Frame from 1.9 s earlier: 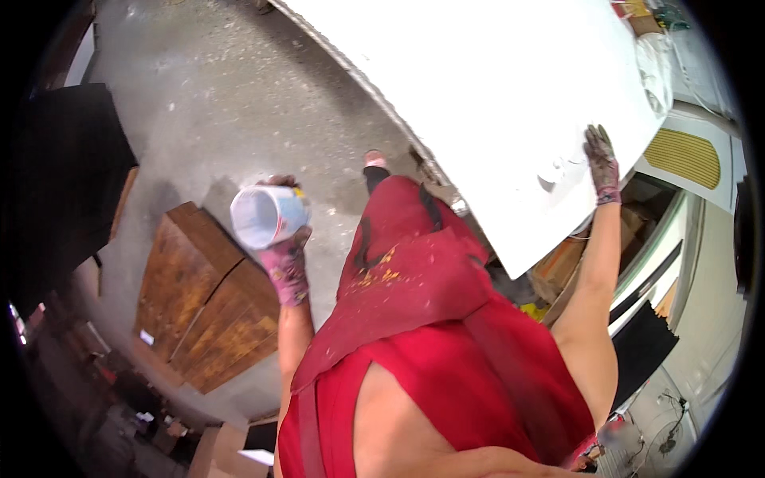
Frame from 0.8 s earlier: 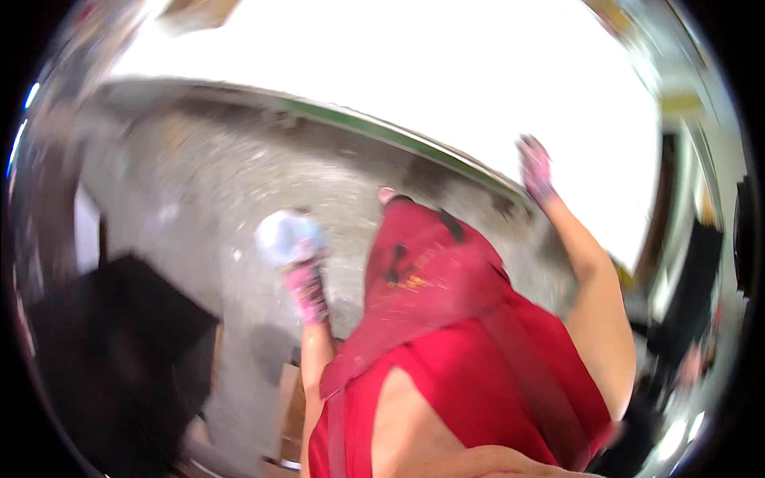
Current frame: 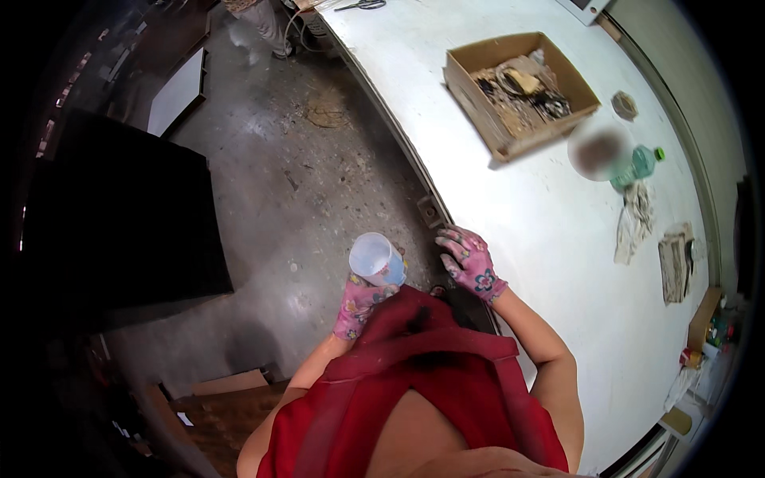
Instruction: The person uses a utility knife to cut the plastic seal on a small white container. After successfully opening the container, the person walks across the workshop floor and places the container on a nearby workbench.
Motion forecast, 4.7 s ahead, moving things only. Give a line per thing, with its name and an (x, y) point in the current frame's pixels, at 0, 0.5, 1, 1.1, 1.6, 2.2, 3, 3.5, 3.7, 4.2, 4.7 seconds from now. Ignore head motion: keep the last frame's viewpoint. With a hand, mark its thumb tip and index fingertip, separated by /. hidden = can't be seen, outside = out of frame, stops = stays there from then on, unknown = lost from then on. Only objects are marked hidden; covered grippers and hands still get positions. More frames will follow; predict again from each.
white plastic cup-shaped container with printed label: (377, 259) (306, 148) (285, 61) (287, 45) (306, 20) (330, 23) (322, 33) stops
black-handled metal scissors: (362, 5) (362, 5) (362, 5) (360, 5) (354, 19) (355, 16) (335, 10) (346, 22) (346, 24) (344, 12) (343, 14)
left hand: (394, 290)/(382, 236) (314, 165)/(309, 146) (296, 71)/(279, 61) (297, 52)/(281, 46) (305, 27)/(308, 21) (320, 36)/(340, 11) (302, 45)/(334, 25) (298, 45)/(338, 31) (296, 40)/(337, 31) stops
right hand: (446, 257)/(442, 238) (375, 74)/(375, 63) (388, 13)/(389, 10) (391, 11)/(388, 7) (373, 39)/(382, 37) (370, 47)/(382, 34) (346, 42)/(371, 28) (360, 53)/(375, 40) (362, 54)/(375, 40) (346, 40)/(370, 31) (352, 43)/(376, 30)

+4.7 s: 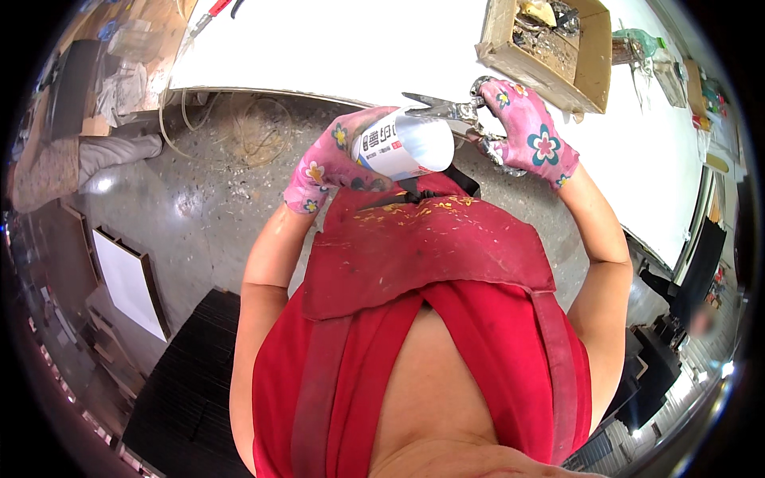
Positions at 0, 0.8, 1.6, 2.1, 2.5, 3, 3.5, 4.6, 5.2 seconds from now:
white plastic cup-shaped container with printed label: (404, 143) (402, 137) (410, 88) (416, 97) (393, 90) (407, 91) (410, 96) (417, 99) (338, 70)
black-handled metal scissors: (461, 112) (459, 110) (482, 72) (463, 75) (475, 87) (466, 119) (463, 123) (470, 126) (468, 154)
left hand: (392, 198)/(401, 116) (392, 192)/(400, 106) (420, 129)/(388, 63) (437, 137)/(416, 77) (431, 129)/(403, 72) (437, 134)/(403, 59) (440, 138)/(410, 67) (450, 135)/(416, 63) (377, 98)/(318, 42)
right hand: (475, 136)/(480, 88) (479, 135)/(480, 89) (466, 100)/(458, 99) (448, 99)/(440, 96) (453, 119)/(463, 105) (469, 164)/(499, 97) (468, 158)/(493, 107) (491, 155)/(508, 131) (463, 169)/(474, 143)

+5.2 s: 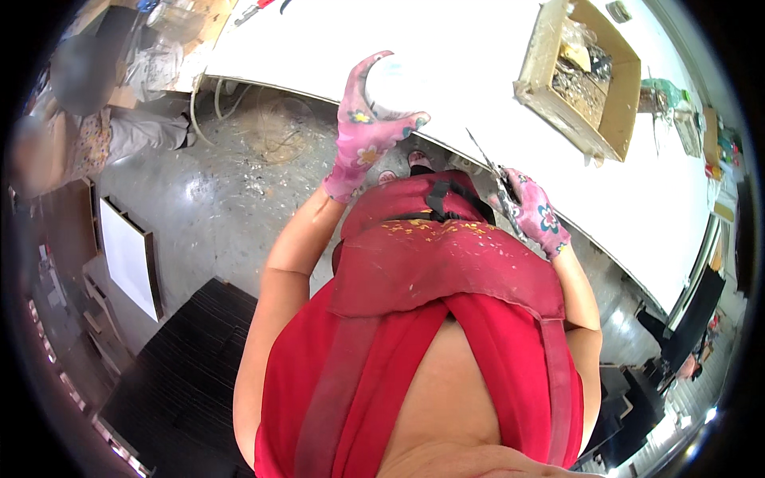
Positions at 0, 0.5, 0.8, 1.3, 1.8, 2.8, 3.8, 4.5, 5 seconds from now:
white plastic cup-shaped container with printed label: (399, 87) (340, 137) (336, 197) (382, 190) (550, 267) (599, 337) (609, 370) (635, 369) (643, 392)
black-handled metal scissors: (500, 182) (386, 82) (316, 42) (321, 35) hidden hidden hidden hidden hidden
left hand: (431, 120)/(384, 57) (385, 158)/(319, 110) (361, 214)/(325, 178) (392, 221)/(389, 173) (523, 291)/(551, 263) (581, 353)/(590, 342) (598, 378)/(602, 372) (631, 373)/(636, 368) (638, 395)/(645, 393)
right hand: (491, 194)/(503, 172) (401, 92)/(413, 82) (328, 53)/(340, 49) (417, 191)/(416, 180) (500, 294)/(502, 284) (547, 354)/(549, 349) (568, 370)/(567, 368) (594, 380)/(590, 377) (588, 382)/(586, 379)

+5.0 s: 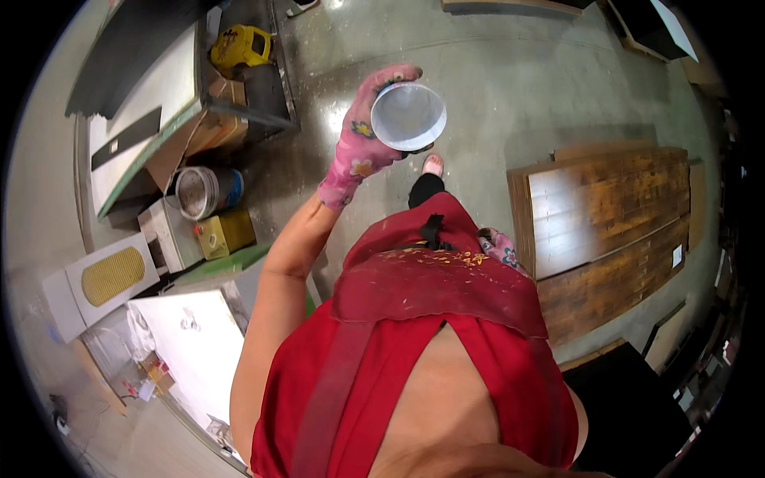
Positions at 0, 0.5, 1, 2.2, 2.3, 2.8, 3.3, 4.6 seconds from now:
white plastic cup-shaped container with printed label: (408, 117) (342, 65) (336, 215) (382, 272) (375, 273) (299, 265) (290, 53) hidden
small white plastic bottle top: (189, 320) (189, 320) hidden (192, 306) (196, 301) (253, 140) (403, 8) outside
left hand: (432, 149)/(405, 70) (365, 70)/(329, 59) (335, 204)/(329, 214) (373, 265)/(380, 272) (366, 267)/(373, 272) (300, 255)/(297, 269) (300, 48)/(285, 53) unknown
right hand: (481, 238)/(480, 231) (488, 124)/(483, 123) (432, 36)/(427, 38) (188, 309)/(189, 313) (190, 304)/(193, 306) (258, 141)/(254, 143) outside/(385, 1) outside

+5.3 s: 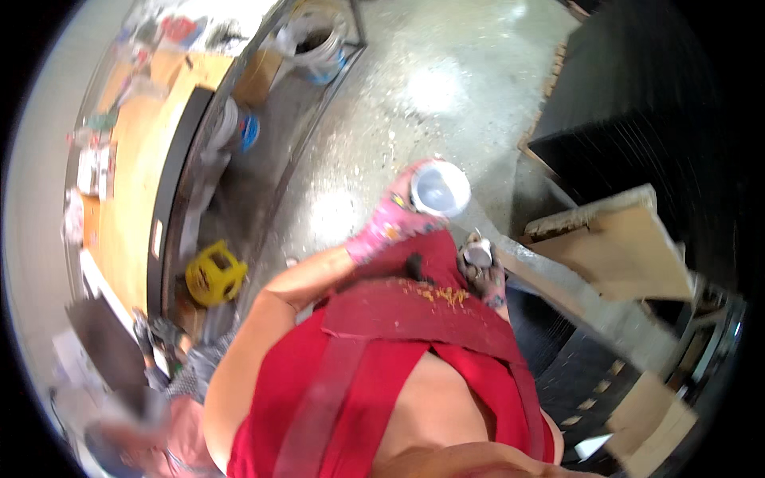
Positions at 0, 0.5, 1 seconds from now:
white plastic cup-shaped container with printed label: (439, 190) (310, 112) (314, 42)
small white plastic bottle top: (477, 253) (359, 63) hidden
left hand: (437, 223)/(430, 169) (325, 117)/(318, 107) (325, 35)/(324, 44)
right hand: (493, 242)/(479, 238) (358, 53)/(349, 58) (348, 17)/(336, 26)

